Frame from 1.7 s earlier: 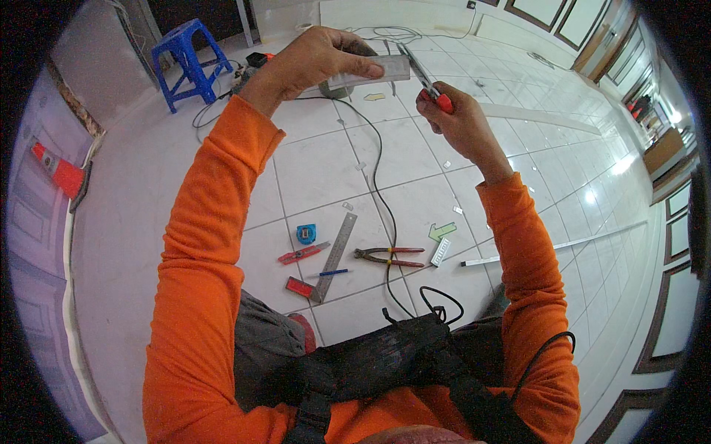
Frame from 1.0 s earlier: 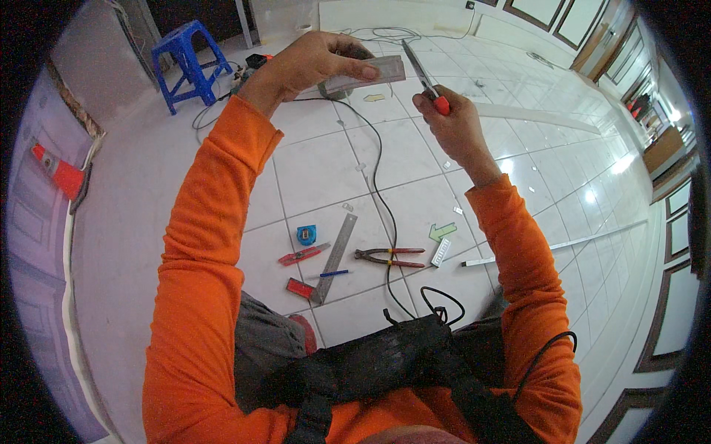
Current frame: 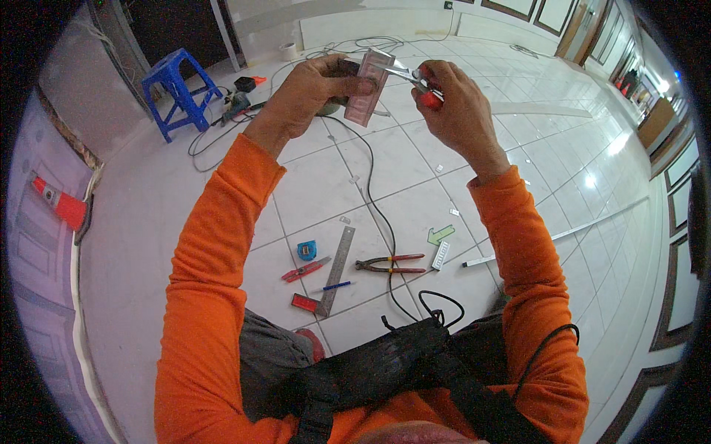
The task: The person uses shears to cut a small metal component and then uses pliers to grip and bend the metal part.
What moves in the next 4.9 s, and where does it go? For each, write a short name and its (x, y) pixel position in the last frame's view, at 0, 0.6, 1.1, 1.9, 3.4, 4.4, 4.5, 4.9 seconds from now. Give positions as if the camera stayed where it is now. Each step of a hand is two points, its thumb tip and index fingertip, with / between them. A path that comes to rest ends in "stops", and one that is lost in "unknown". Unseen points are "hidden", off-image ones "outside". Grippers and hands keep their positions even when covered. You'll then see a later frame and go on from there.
small silver metal bracket: (369, 87) (380, 90) (350, 52) (340, 51) (335, 35) (349, 37) (344, 36) (351, 41)
red-handled metal shears: (416, 81) (427, 81) (429, 74) (386, 82) (394, 86) (402, 84) (403, 80) (411, 80)
left hand: (372, 90)/(366, 76) (379, 88)/(377, 77) (352, 70)/(341, 45) (331, 59)/(329, 49) (335, 32)/(330, 28) (345, 28)/(348, 34) (341, 25)/(346, 30) (355, 45)/(345, 37)
right hand: (420, 91)/(427, 72) (420, 90)/(434, 81) (412, 89)/(425, 74) (382, 103)/(398, 103) (375, 100)/(380, 109) (379, 94)/(389, 107) (385, 92)/(402, 98) (397, 96)/(408, 99)

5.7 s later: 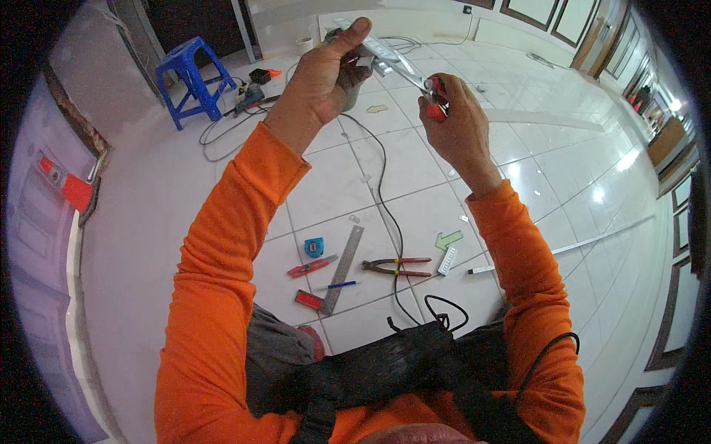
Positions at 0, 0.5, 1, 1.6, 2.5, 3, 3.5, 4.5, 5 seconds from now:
small silver metal bracket: (374, 52) (367, 52) (375, 53) (374, 53) (375, 49) (376, 47) (372, 54) (401, 56) (404, 57)
red-handled metal shears: (425, 90) (430, 85) (437, 85) (433, 85) (429, 83) (427, 86) (424, 92) (436, 78) (442, 76)
left hand: (364, 25)/(359, 35) (378, 31)/(367, 46) (369, 49)/(367, 47) (364, 48)/(364, 45) (372, 43)/(366, 38) (375, 45)/(366, 40) (370, 43)/(366, 50) (394, 57)/(388, 55) (396, 57)/(393, 49)
right hand: (424, 102)/(434, 83) (431, 96)/(444, 81) (431, 95)/(442, 87) (427, 96)/(437, 91) (415, 100)/(429, 101) (412, 99)/(424, 106) (408, 103)/(418, 110) (417, 91)/(432, 82) (419, 86)/(427, 86)

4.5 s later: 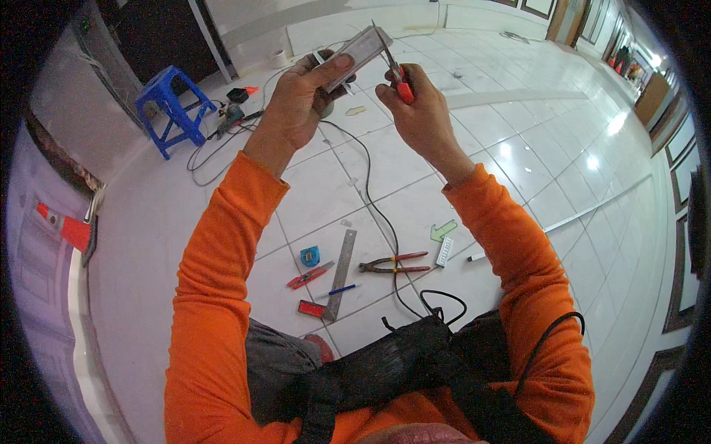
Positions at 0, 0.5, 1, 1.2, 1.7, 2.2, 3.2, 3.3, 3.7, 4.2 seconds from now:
small silver metal bracket: (355, 57) (358, 57) (342, 59) (295, 61) (308, 55) (328, 49) (353, 49) (346, 51) (346, 47) (369, 53)
red-handled metal shears: (397, 72) (401, 69) (409, 78) (443, 64) (398, 92) (387, 79) (399, 79) (411, 73) (391, 73) (400, 74)
left hand: (347, 60)/(344, 58) (348, 59)/(348, 51) (336, 67)/(323, 57) (286, 67)/(277, 50) (307, 63)/(305, 58) (333, 56)/(322, 47) (360, 66)/(335, 41) (356, 64)/(332, 41) (361, 61)/(330, 41) (384, 72)/(349, 47)
right hand: (379, 89)/(394, 77) (378, 83)/(389, 82) (406, 81)/(418, 77) (441, 73)/(451, 76) (382, 107)/(380, 106) (365, 96)/(371, 103) (381, 89)/(397, 102) (393, 84)/(402, 107) (371, 89)/(378, 91) (378, 88)/(391, 96)

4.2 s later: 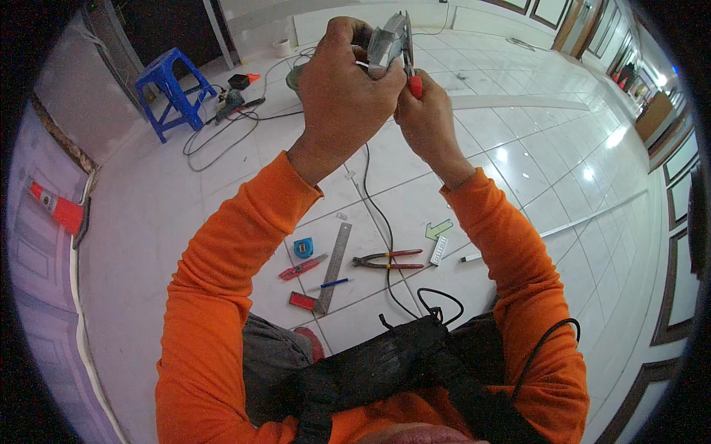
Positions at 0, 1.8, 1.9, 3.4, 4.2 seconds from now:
small silver metal bracket: (386, 44) (347, 55) (348, 56) (354, 65) (338, 82)
red-handled metal shears: (411, 69) (409, 74) (410, 74) (419, 68) (456, 55)
left hand: (398, 64)/(366, 36) (342, 42)/(350, 51) (341, 42)/(349, 51) (352, 70)/(349, 55) (341, 79)/(336, 69)
right hand: (388, 80)/(400, 90) (417, 84)/(423, 65) (417, 84)/(423, 65) (405, 82)/(420, 65) (440, 62)/(453, 71)

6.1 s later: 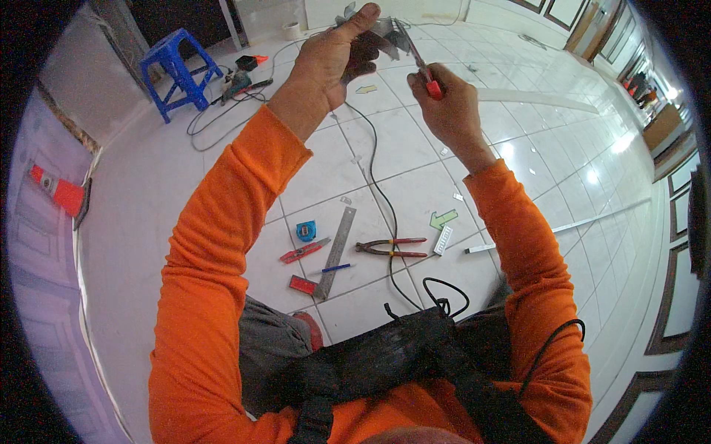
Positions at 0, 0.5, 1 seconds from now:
small silver metal bracket: (372, 31) (337, 26) (356, 35)
left hand: (367, 13)/(372, 31) (318, 11)/(335, 23) (343, 20)/(354, 31)
right hand: (407, 78)/(419, 84) (403, 83)/(417, 69) (407, 83)/(421, 72)

